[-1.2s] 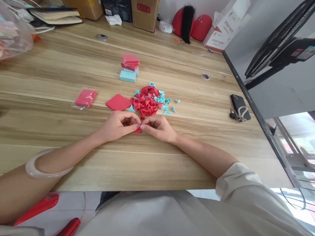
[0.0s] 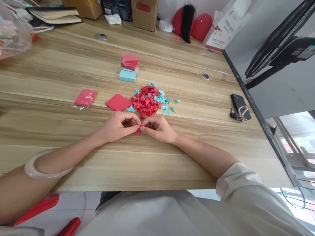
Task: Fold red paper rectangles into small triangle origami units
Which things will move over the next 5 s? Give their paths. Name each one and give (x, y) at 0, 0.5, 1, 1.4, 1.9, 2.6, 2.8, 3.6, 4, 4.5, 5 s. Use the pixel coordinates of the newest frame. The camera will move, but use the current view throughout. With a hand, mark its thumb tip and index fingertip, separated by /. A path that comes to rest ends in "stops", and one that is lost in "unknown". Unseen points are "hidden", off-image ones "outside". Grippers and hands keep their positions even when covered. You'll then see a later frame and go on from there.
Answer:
right hand: (139, 130)/(141, 132) (139, 132)/(141, 134) (139, 133)/(141, 135) (140, 131)/(141, 135) (140, 130)/(140, 134) (140, 131)/(140, 134) (140, 131)/(141, 134) (142, 131)/(145, 134) (141, 131)/(143, 134) (143, 134)/(146, 137) (140, 130)/(142, 134)

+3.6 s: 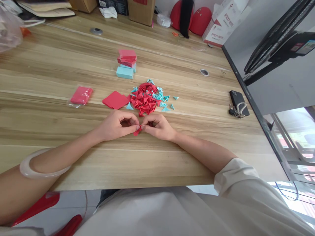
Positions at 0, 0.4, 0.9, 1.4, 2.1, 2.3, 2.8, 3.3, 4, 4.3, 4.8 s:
small folded red paper: (138, 131) (137, 129) (137, 133) (135, 130) (138, 121) stops
left hand: (140, 128)/(137, 130) (139, 125)/(136, 127) (141, 129)/(138, 130) (139, 124)/(135, 128) (140, 120)/(138, 119) (139, 116)/(138, 115) (139, 119)/(141, 113) (141, 120)/(141, 113) (142, 125)/(139, 118) (141, 126)/(139, 120) (138, 124)/(132, 122)
right hand: (140, 128)/(143, 132) (139, 128)/(142, 131) (142, 132)/(145, 134) (138, 127)/(140, 132) (141, 122)/(145, 120) (142, 124)/(141, 122) (141, 124)/(138, 121) (140, 122)/(139, 121) (141, 122)/(142, 121) (142, 122)/(143, 121) (139, 124)/(143, 121)

